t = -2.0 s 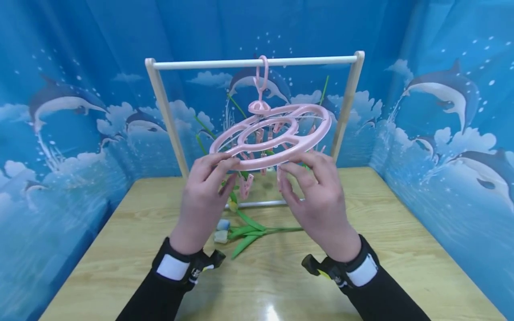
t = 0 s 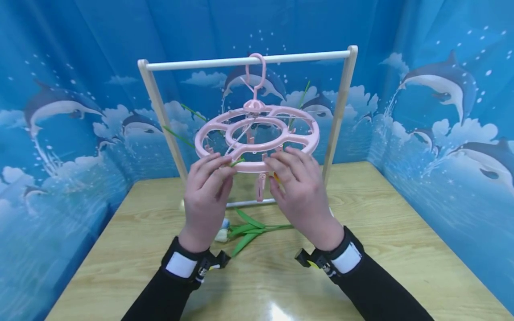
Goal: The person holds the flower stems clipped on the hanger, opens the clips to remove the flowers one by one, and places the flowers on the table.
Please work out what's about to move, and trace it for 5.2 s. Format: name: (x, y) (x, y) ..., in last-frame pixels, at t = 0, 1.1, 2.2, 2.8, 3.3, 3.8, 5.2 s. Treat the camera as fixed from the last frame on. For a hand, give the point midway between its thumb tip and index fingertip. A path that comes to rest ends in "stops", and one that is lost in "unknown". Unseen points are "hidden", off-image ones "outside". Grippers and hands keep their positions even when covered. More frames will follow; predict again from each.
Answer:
pale yellow artificial tulip: (259, 198) (259, 198) (259, 198) (259, 198) (259, 198) (259, 198) (272, 195)
left hand: (233, 171) (225, 167) (225, 168) (239, 172) (232, 170) (241, 174) (268, 203)
right hand: (267, 168) (282, 162) (282, 164) (274, 169) stops

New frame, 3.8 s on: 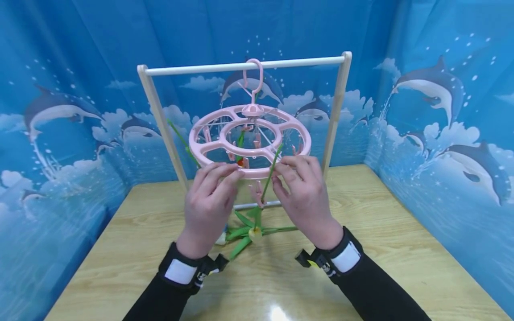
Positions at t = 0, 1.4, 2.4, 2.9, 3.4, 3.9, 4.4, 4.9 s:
pink round clip hanger: (251, 140) (252, 140) (266, 140) (266, 140) (262, 140) stops
pale yellow artificial tulip: (261, 200) (268, 195) (257, 198) (249, 199) (246, 199) (245, 199) (246, 200) (242, 198)
left hand: (239, 176) (265, 205) (261, 203) (257, 201) (256, 201) (257, 202) (256, 203) (252, 200)
right hand: (273, 170) (272, 169) (349, 140) (290, 178) (272, 186) (275, 189) (277, 183) (278, 185)

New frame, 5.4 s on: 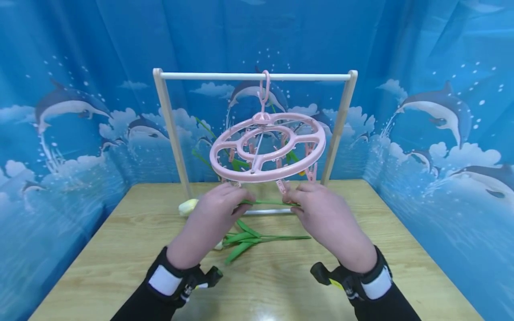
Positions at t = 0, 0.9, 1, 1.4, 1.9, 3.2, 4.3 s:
pale yellow artificial tulip: (247, 202) (248, 210) (248, 210) (249, 213) (250, 216) (250, 223) (253, 235)
left hand: (253, 207) (253, 216) (253, 217) (253, 218) (253, 221) (249, 225) (247, 232)
right hand: (286, 207) (283, 213) (282, 213) (281, 216) (279, 218) (276, 225) (276, 233)

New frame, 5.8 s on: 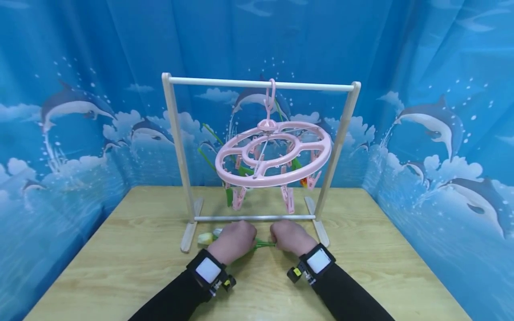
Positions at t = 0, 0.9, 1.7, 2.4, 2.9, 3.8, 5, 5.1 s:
pink round clip hanger: (273, 152) (273, 152) (271, 152) (266, 152) stops
left hand: (251, 243) (270, 244) (239, 179) (235, 177) (241, 180) (234, 176) (227, 177) (228, 177)
right hand: (276, 245) (268, 242) (286, 178) (292, 177) (282, 183) stops

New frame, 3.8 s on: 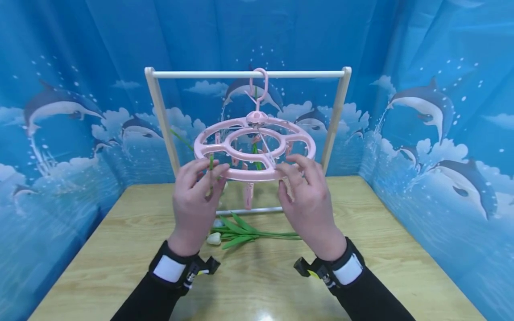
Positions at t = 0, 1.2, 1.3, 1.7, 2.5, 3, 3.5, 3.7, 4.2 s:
pink round clip hanger: (255, 147) (256, 148) (256, 148) (255, 148) (254, 147) (253, 148) (251, 148) (250, 147) (242, 147)
left hand: (226, 170) (218, 172) (219, 172) (232, 177) (222, 172) (233, 177) (226, 173) (229, 174) (234, 177)

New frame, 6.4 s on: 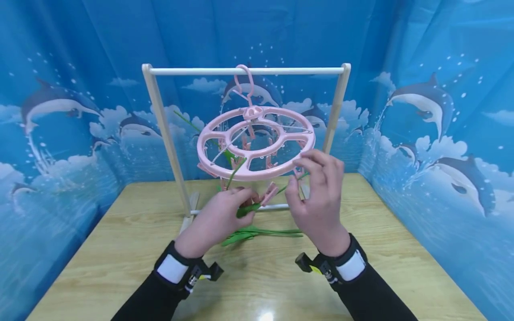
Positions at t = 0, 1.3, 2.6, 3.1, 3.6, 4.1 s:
right hand: (296, 167) (271, 194) (265, 184) (279, 192) (282, 201) (279, 204)

